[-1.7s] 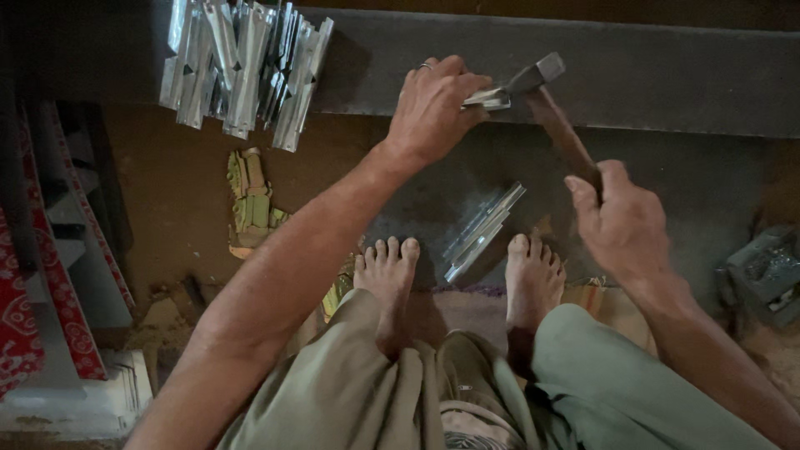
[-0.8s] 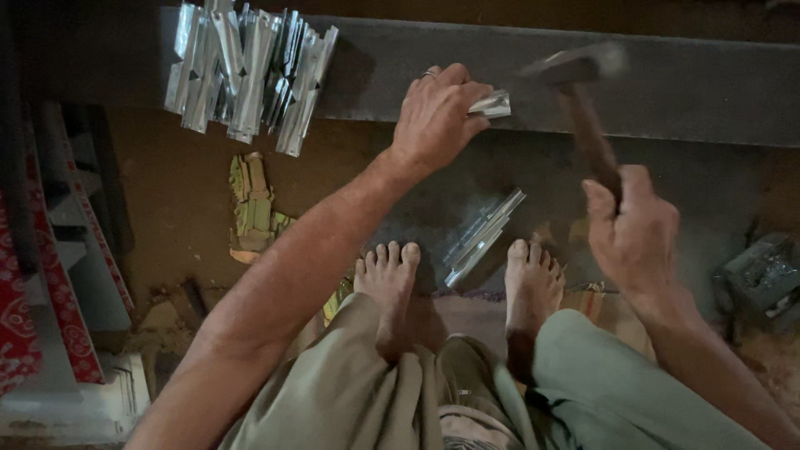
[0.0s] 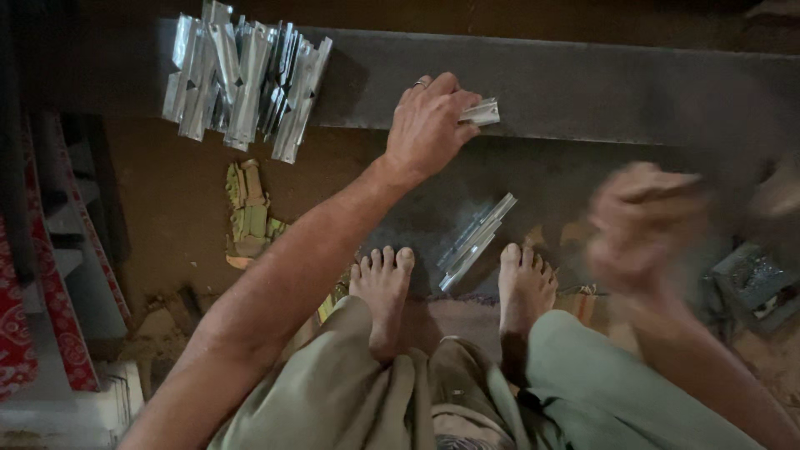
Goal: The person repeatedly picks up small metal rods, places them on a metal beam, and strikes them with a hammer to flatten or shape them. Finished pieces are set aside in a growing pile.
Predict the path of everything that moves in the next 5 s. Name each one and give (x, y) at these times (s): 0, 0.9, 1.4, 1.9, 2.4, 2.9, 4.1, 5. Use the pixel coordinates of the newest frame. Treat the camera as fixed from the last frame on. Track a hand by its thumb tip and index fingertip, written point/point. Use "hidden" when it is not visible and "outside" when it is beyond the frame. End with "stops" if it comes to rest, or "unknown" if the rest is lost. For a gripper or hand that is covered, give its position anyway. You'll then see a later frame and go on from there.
wooden-handled hammer: (700, 188) (586, 270) (586, 270) (586, 270) (586, 270) (579, 230) (583, 141) (544, 147)
shiny notched metal piece: (466, 115) (429, 110) (423, 100) (421, 106) (426, 104) (429, 109) (461, 113) (464, 118)
left hand: (473, 133)/(474, 101) (395, 107)/(420, 87) (395, 126)/(394, 89) (396, 136)/(393, 90) (434, 120)/(435, 85) (442, 123)/(439, 94) (473, 129)/(473, 96) (470, 133)/(474, 102)
right hand: (591, 187)/(588, 191) (572, 221)/(559, 218) (546, 200)/(547, 197) (505, 110)/(504, 102) (573, 214)/(592, 206) (584, 256)/(588, 251) (585, 186)/(592, 199) (557, 188)/(566, 193)

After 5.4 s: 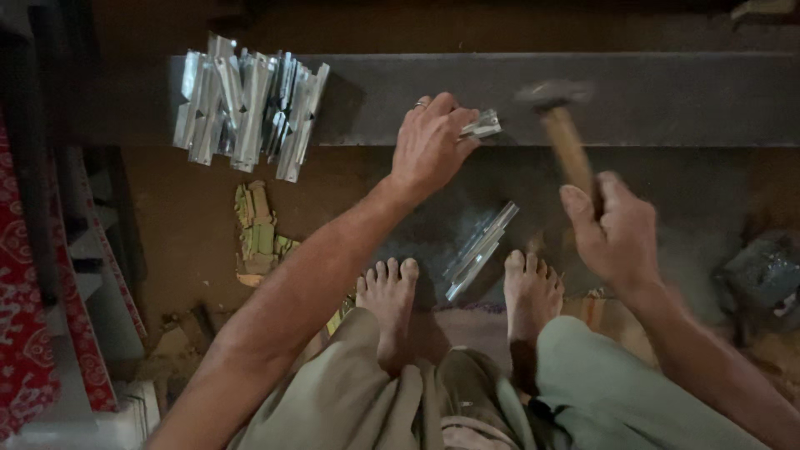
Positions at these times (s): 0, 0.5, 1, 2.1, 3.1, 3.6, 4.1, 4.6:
wooden-handled hammer: (569, 150) (604, 199) (610, 259) (610, 259) (610, 259) (610, 259) (610, 259) (620, 255)
shiny notched metal piece: (468, 129) (403, 96) (204, 83) hidden hidden hidden hidden hidden
shiny notched metal piece: (488, 238) (488, 238) (488, 238) (457, 212) (400, 205) (472, 229) (400, 149) (414, 119)
shiny notched metal piece: (470, 250) (470, 250) (470, 250) (448, 242) (411, 230) (472, 236) (501, 243) (501, 243)
shiny metal channel piece: (472, 271) (472, 271) (472, 271) (459, 260) (457, 246) stops
left hand: (473, 145)/(473, 114) (407, 115)/(394, 86) (246, 97)/(198, 66) (455, 240)/(452, 219) (421, 233)/(409, 225) (446, 254)/(445, 247) (405, 165)/(402, 140) (425, 131)/(423, 100)
right hand: (589, 189)/(587, 203) (581, 233)/(588, 235) (509, 266)/(521, 255) (522, 303)/(521, 257) (519, 130)/(529, 126) (503, 211)/(502, 206) (576, 220)/(594, 216) (629, 289)/(644, 288)

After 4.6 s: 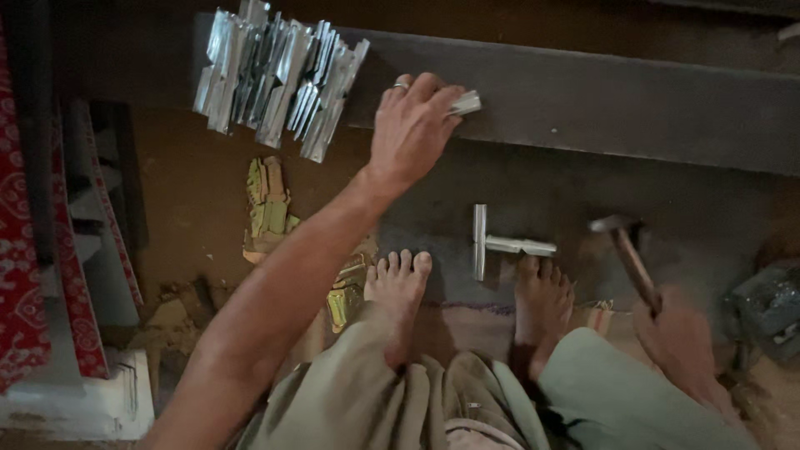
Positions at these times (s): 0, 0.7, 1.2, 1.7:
wooden-handled hammer: (635, 269) (544, 138) (645, 160) (636, 179)
shiny notched metal piece: (448, 109) (460, 113) (500, 112) (521, 129)
left hand: (455, 122)/(458, 89) (468, 127)/(469, 97) (505, 130)/(509, 98) (528, 145)/(535, 114)
right hand: (635, 303)/(650, 303) (555, 181)/(562, 182) (625, 209)/(633, 219) (623, 222)/(633, 234)

